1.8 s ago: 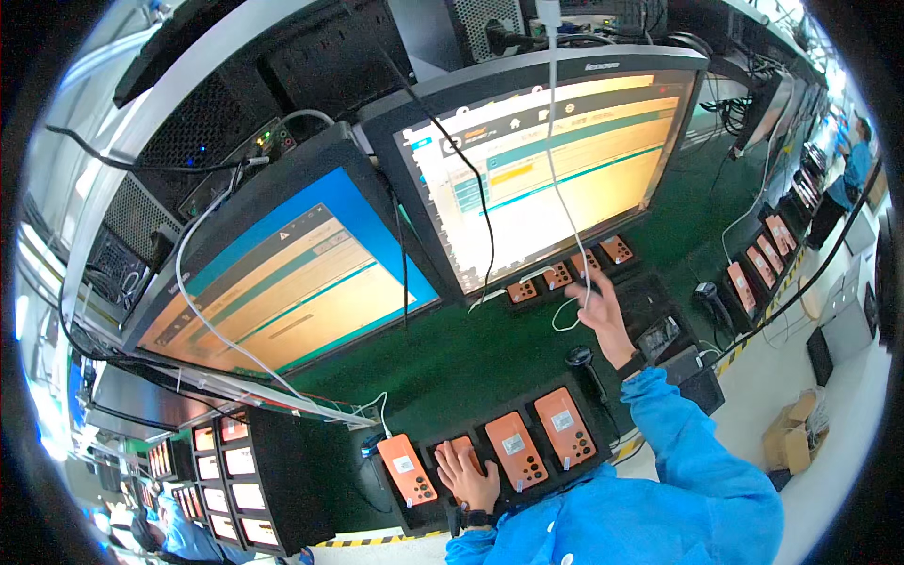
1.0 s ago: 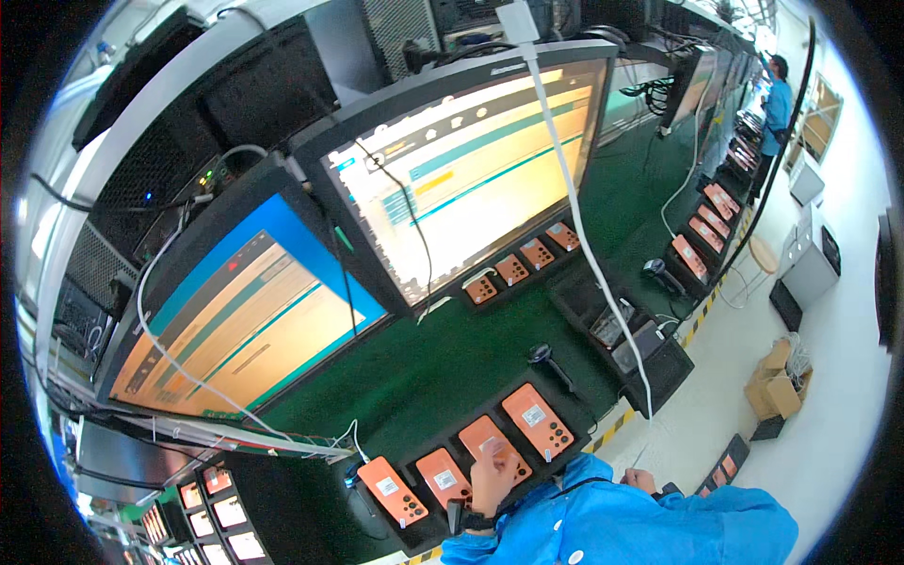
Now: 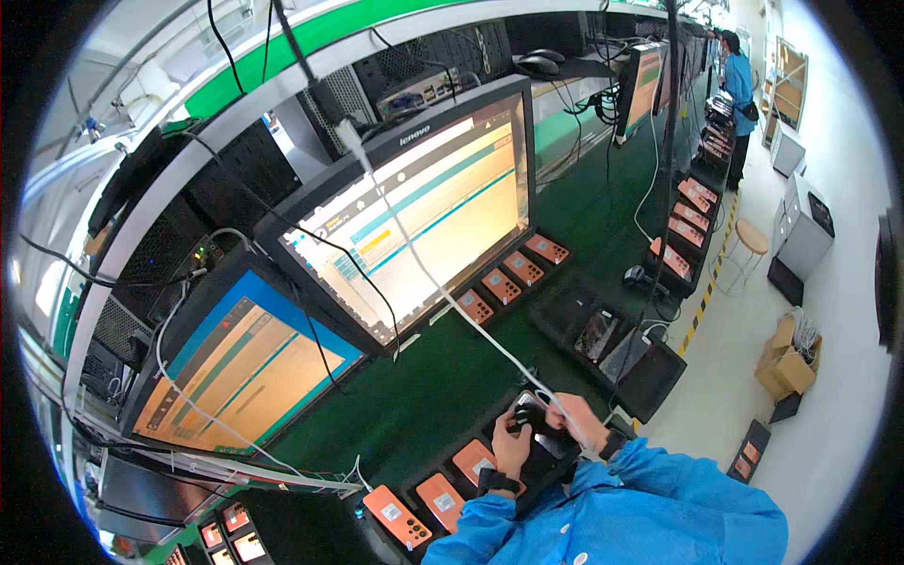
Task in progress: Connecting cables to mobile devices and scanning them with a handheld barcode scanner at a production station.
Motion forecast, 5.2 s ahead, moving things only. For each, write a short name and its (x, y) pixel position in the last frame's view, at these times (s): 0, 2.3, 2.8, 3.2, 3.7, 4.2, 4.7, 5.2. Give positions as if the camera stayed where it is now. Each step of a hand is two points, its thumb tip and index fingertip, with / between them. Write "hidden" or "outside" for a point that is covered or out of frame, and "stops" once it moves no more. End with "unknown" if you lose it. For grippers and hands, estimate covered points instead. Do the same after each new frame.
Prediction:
white charging cable with adapter: (445, 294) (453, 318) (453, 318) hidden hidden hidden hidden hidden
orange smartphone: (537, 421) (513, 428) (524, 426) hidden hidden hidden hidden hidden
left hand: (528, 424)/(514, 414) (505, 424)/(495, 417) (655, 436)/(655, 426) (729, 391)/(728, 387) (720, 320)/(720, 320) (691, 270)/(673, 277) (691, 277)/(676, 281) (688, 281)/(674, 286)
right hand: (555, 396)/(559, 414) (584, 432)/(581, 417) (678, 504)/(675, 508) (725, 458)/(721, 461) (732, 387)/(728, 390) (754, 271)/(751, 276) (681, 191)/(678, 188) (671, 198)/(671, 200)

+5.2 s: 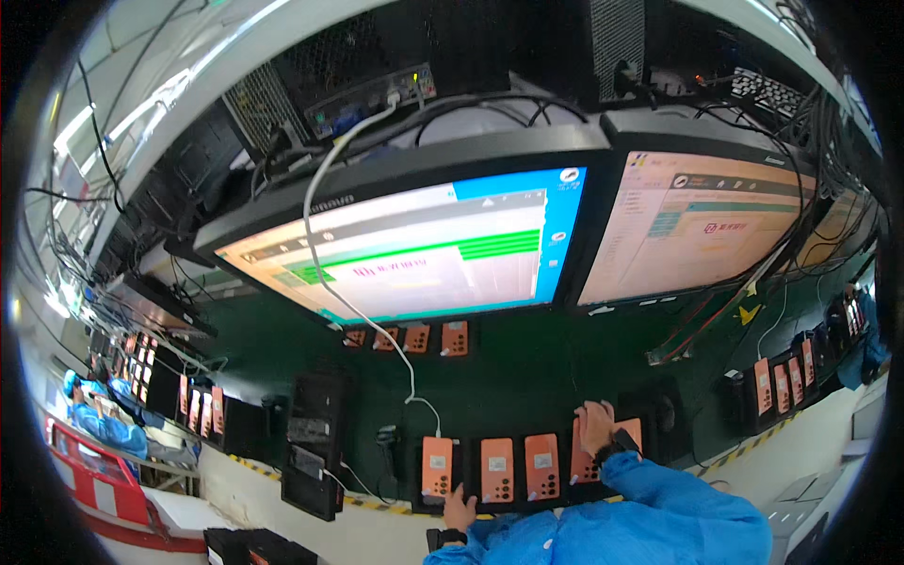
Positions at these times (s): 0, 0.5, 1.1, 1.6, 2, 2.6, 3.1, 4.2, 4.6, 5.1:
orange smartphone: hidden hidden (562, 464) (562, 464) (562, 464) (562, 464) (562, 464) (576, 461) (583, 463) (580, 474)
black foam tray: (564, 462) (566, 469) (553, 425) (469, 351) (500, 329) stops
orange smartphone: (497, 469) (497, 469) (487, 423) (473, 393) (462, 368) (446, 330) stops
orange smartphone: (542, 466) (542, 466) (538, 425) (469, 351) (473, 344) (483, 327) stops
orange smartphone: (585, 452) (584, 459) (584, 425) (509, 345) (519, 325) stops
orange smartphone: (629, 438) (629, 438) (631, 419) (594, 368) (558, 321) stops
black handheld barcode scanner: hidden hidden hidden hidden hidden (617, 427) (594, 462) (606, 421) stops
left hand: (475, 498)/(460, 484) (476, 494)/(461, 482) (462, 451)/(461, 443) (485, 475)/(491, 470) (476, 483)/(480, 477) (469, 490)/(473, 483) (486, 484)/(492, 480) (570, 449)/(551, 442) (570, 462)/(570, 451) (577, 474)/(576, 466)
right hand: (580, 412)/(581, 413) (653, 451)/(664, 446) (661, 423)/(674, 421) (542, 355)/(538, 343) (515, 342)/(519, 345) (608, 433)/(631, 425) (592, 467)/(595, 467) (612, 428)/(598, 429) (582, 446)/(579, 442) (589, 463)/(589, 462)

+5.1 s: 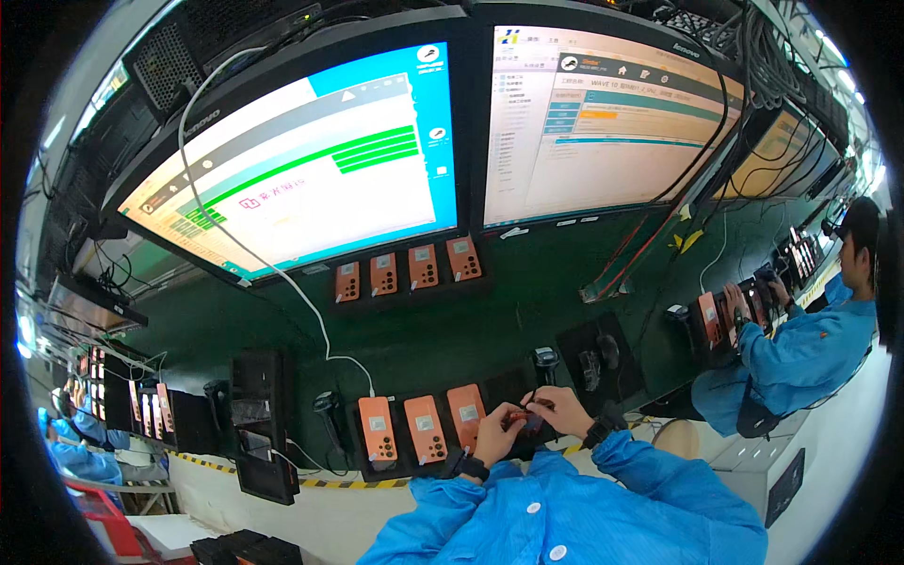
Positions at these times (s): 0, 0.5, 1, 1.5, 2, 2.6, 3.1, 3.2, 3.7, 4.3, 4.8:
white charging cable: (254, 254) (254, 254) (254, 254) (254, 254) (254, 254) (261, 243) (305, 225) (305, 232) (289, 261) stops
orange smartphone: (377, 428) (377, 428) (377, 428) (377, 428) (383, 424) (391, 439) (403, 442) (388, 435) (377, 437) stops
orange smartphone: (524, 420) (527, 419) (526, 418) (508, 384) stops
black handheld barcode scanner: (325, 404) (325, 404) (325, 404) (325, 404) (325, 404) (325, 404) (325, 404) (325, 404) (327, 404) (385, 445) (413, 449)
thin black cable: (541, 384) (552, 342) hidden hidden hidden hidden hidden hidden hidden (506, 304) (506, 304)
left hand: (523, 421)/(521, 412) (524, 420)/(521, 411) (524, 420)/(521, 412) (457, 438)/(440, 426) (394, 424)/(367, 412) (404, 448)/(400, 433) (411, 450)/(408, 440) (397, 446)/(391, 437) (346, 422)/(326, 409) (392, 464)/(386, 457) (419, 468)/(409, 459)
right hand: (533, 407)/(532, 406) (532, 410)/(530, 405) (535, 411)/(537, 406) (508, 356)/(514, 337) (475, 414)/(476, 397) (406, 412)/(405, 415) (450, 396)/(446, 409) (452, 398)/(447, 408) (444, 424)/(451, 425) stops

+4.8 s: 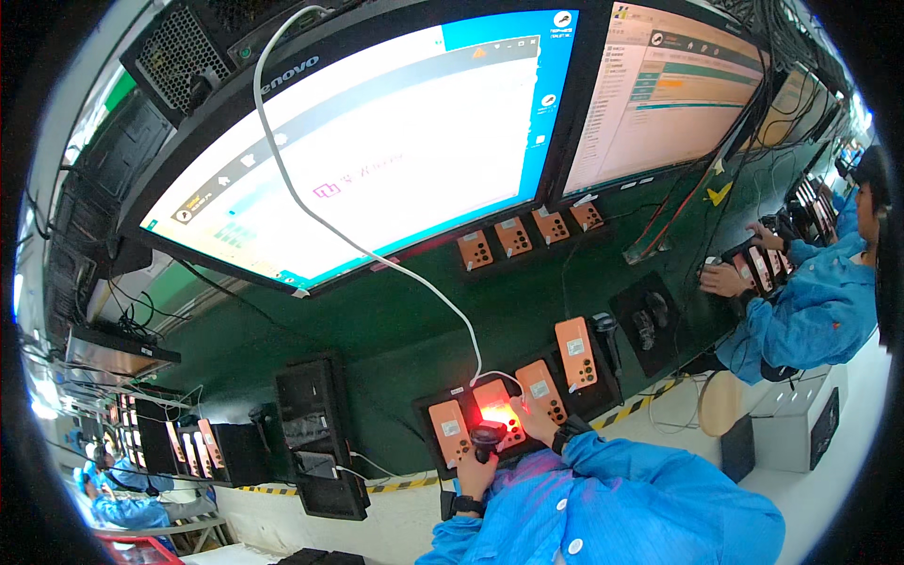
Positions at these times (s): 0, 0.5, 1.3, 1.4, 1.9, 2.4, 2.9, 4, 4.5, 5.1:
white charging cable: (374, 256) (377, 248) (398, 243) (405, 234) (428, 268) (431, 268) (415, 279) (448, 311) stops
black handheld barcode scanner: (487, 436) (487, 436) (396, 404) stops
left hand: (495, 455)/(483, 448) (493, 457)/(481, 450) (407, 420)/(385, 416) (433, 411)/(409, 399) (510, 422)/(505, 414) (511, 424)/(506, 419) (512, 426)/(507, 422) (402, 538)/(400, 507) outside/(449, 547) (485, 554)/(479, 535)
right hand: (511, 403)/(515, 403) (508, 401)/(515, 406) (489, 408)/(505, 401) (489, 413)/(501, 405) (514, 400)/(513, 403) (505, 409)/(504, 407) (505, 420)/(507, 415) (617, 495)/(620, 489) (618, 431)/(615, 432) (611, 432)/(608, 431)

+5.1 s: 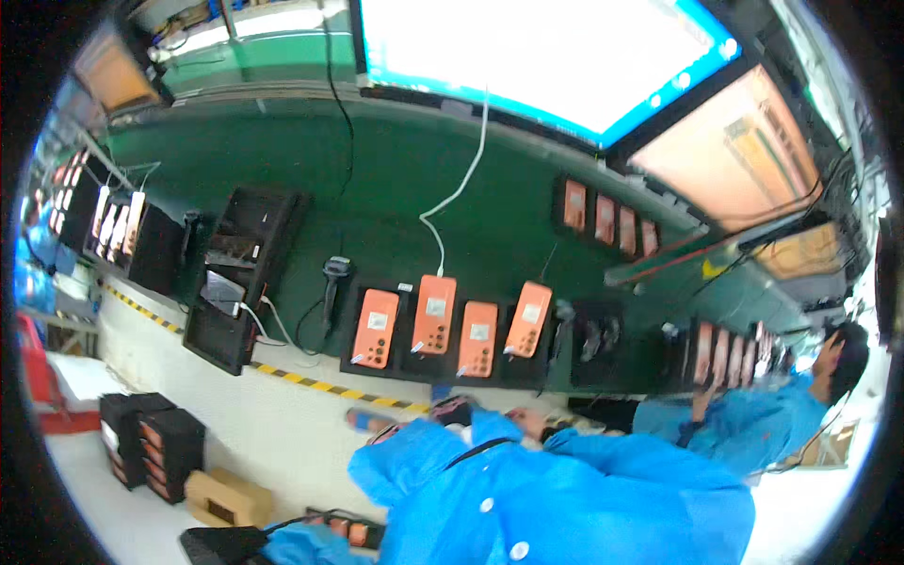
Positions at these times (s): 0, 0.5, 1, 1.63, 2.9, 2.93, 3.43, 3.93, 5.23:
left hand: (422, 435)/(425, 404) (284, 475)/(286, 465) (213, 460)/(216, 456) (139, 390)/(143, 389) (77, 225)/(79, 227) (72, 220)/(75, 222) unknown
right hand: (509, 418)/(505, 417) (437, 408)/(440, 404) (265, 426)/(267, 421) (116, 328)/(118, 326) (125, 267)/(127, 265) (125, 267)/(127, 265) (125, 259)/(129, 266) (213, 359)/(229, 371) (140, 236)/(143, 231)

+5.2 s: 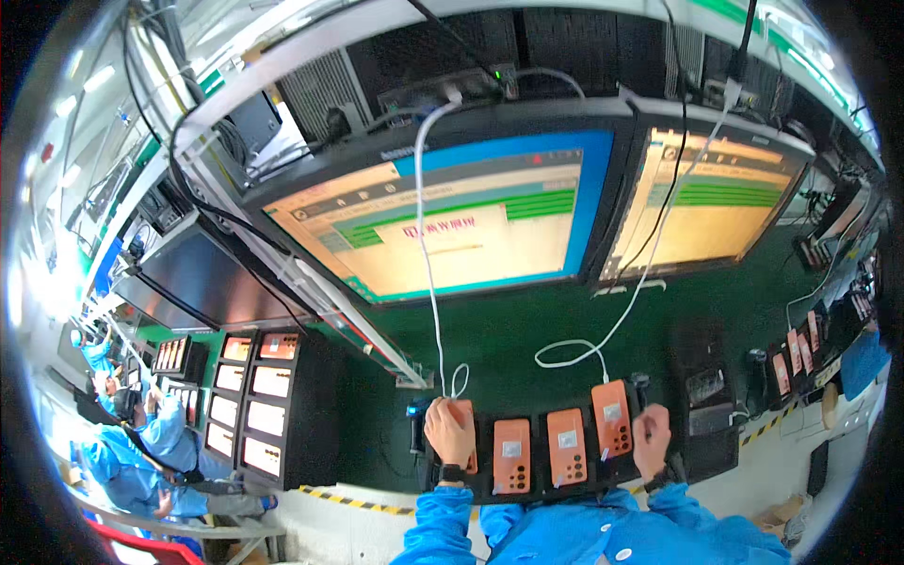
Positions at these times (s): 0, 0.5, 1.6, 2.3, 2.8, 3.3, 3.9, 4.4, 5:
white charging cable with adapter: (621, 318) (624, 321) (702, 306) (628, 338) (624, 351) (643, 347) (679, 305) (614, 304) (632, 311)
white charging cable: (432, 297) (429, 289) (435, 321) (417, 334) (411, 345) (431, 331) (450, 294) (473, 283) (463, 312)
orange smartphone: (460, 435) (458, 443) (457, 461) stops
black handheld barcode scanner: (638, 384) (638, 384) (638, 388) (610, 434) (592, 452) (612, 433) (632, 401) (642, 398) (642, 398)
left hand: (465, 411)/(455, 407) (461, 390)/(459, 402) (502, 465)/(489, 451) (501, 472)/(488, 457) (503, 472)/(489, 457) (504, 471)/(491, 460) (567, 441)/(547, 437) (563, 442)/(548, 440) (573, 453)/(564, 450)
right hand: (641, 423)/(646, 415) (596, 373)/(600, 380) (633, 415)/(645, 407) (615, 461)/(620, 444) (596, 478)/(602, 465) (618, 461)/(623, 447) (633, 411)/(642, 411) (590, 418)/(583, 420) (593, 436)/(587, 434)

